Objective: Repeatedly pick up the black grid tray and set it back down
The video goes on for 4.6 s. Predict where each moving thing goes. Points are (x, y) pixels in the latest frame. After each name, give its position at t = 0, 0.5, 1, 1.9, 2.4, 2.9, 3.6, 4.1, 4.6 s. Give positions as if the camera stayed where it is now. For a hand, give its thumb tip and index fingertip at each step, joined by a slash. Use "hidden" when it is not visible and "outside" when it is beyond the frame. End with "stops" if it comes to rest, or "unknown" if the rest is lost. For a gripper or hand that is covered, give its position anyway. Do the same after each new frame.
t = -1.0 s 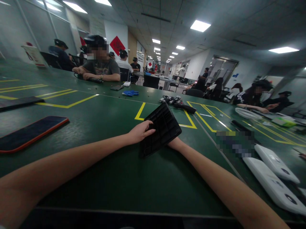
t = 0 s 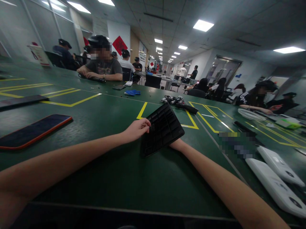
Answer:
black grid tray: (162, 130) (162, 130) (162, 130) (162, 130) (123, 104) (101, 109) (100, 108) (100, 108) (117, 108)
small black plastic part: hidden hidden hidden hidden (183, 122) hidden hidden (191, 125) (191, 125)
left hand: (148, 129)/(150, 128) (149, 130)/(153, 129) (150, 129)/(153, 128) (155, 130)/(152, 125) (129, 109)/(121, 109) (115, 104)/(116, 102) (150, 127)/(153, 123) (142, 121)/(141, 122) unknown

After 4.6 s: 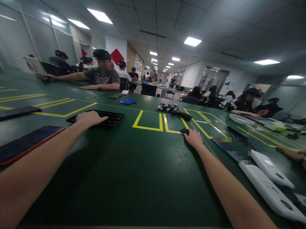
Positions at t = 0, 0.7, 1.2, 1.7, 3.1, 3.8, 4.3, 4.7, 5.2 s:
black grid tray: (113, 118) (133, 118) (155, 133) (154, 138) (158, 138) (156, 138) (156, 138) (155, 139) (153, 133)
small black plastic part: (186, 132) (172, 131) hidden hidden hidden hidden hidden hidden hidden
right hand: (185, 133)/(188, 131) (171, 134)/(172, 129) (154, 142)/(153, 136) (153, 142)/(149, 131) (155, 144)/(152, 138) (155, 144)/(150, 136) (154, 144)/(151, 132) (154, 144)/(149, 133) (158, 140)/(157, 131)

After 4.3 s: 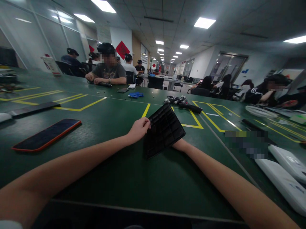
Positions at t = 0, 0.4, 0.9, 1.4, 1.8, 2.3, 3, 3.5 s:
black grid tray: (164, 130) (163, 131) (160, 125) (111, 113) (111, 113) (111, 113) (111, 113) (115, 114)
left hand: (150, 124)/(150, 125) (154, 127)/(152, 125) (150, 128)/(147, 123) (116, 112)/(109, 114) (143, 128)/(152, 125) (158, 145)/(161, 143) (128, 110)/(129, 113) (116, 115)/(108, 115)
right hand: (162, 136)/(158, 124) (162, 136)/(157, 125) (166, 132)/(164, 123) (186, 127)/(190, 122) (157, 140)/(157, 130) (187, 127)/(189, 123) stops

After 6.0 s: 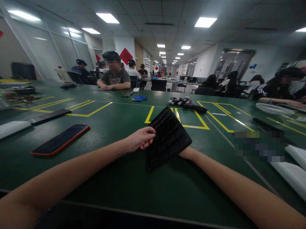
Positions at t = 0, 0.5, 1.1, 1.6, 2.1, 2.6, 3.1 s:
black grid tray: (167, 138) (167, 138) (167, 138) (163, 133) (138, 126) (117, 120) (117, 120)

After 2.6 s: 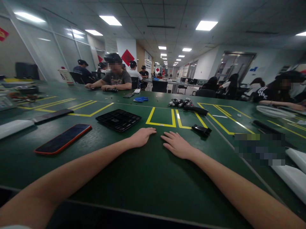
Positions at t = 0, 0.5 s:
left hand: (151, 136)/(158, 134) (163, 157)/(168, 155)
right hand: (164, 144)/(161, 136) (196, 130)/(197, 126)

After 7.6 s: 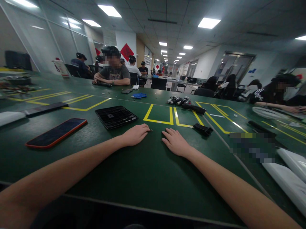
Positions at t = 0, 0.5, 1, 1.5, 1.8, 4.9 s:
black grid tray: (117, 116) (117, 116) (117, 116) (117, 116) (123, 119) (170, 136)
left hand: (148, 134)/(151, 132) (148, 133)/(151, 129) (158, 131)/(155, 131) (117, 106)/(117, 110) (120, 122)/(113, 123) (154, 138)/(152, 136)
right hand: (162, 139)/(162, 132) (192, 127)/(193, 121) (200, 129)/(203, 126) stops

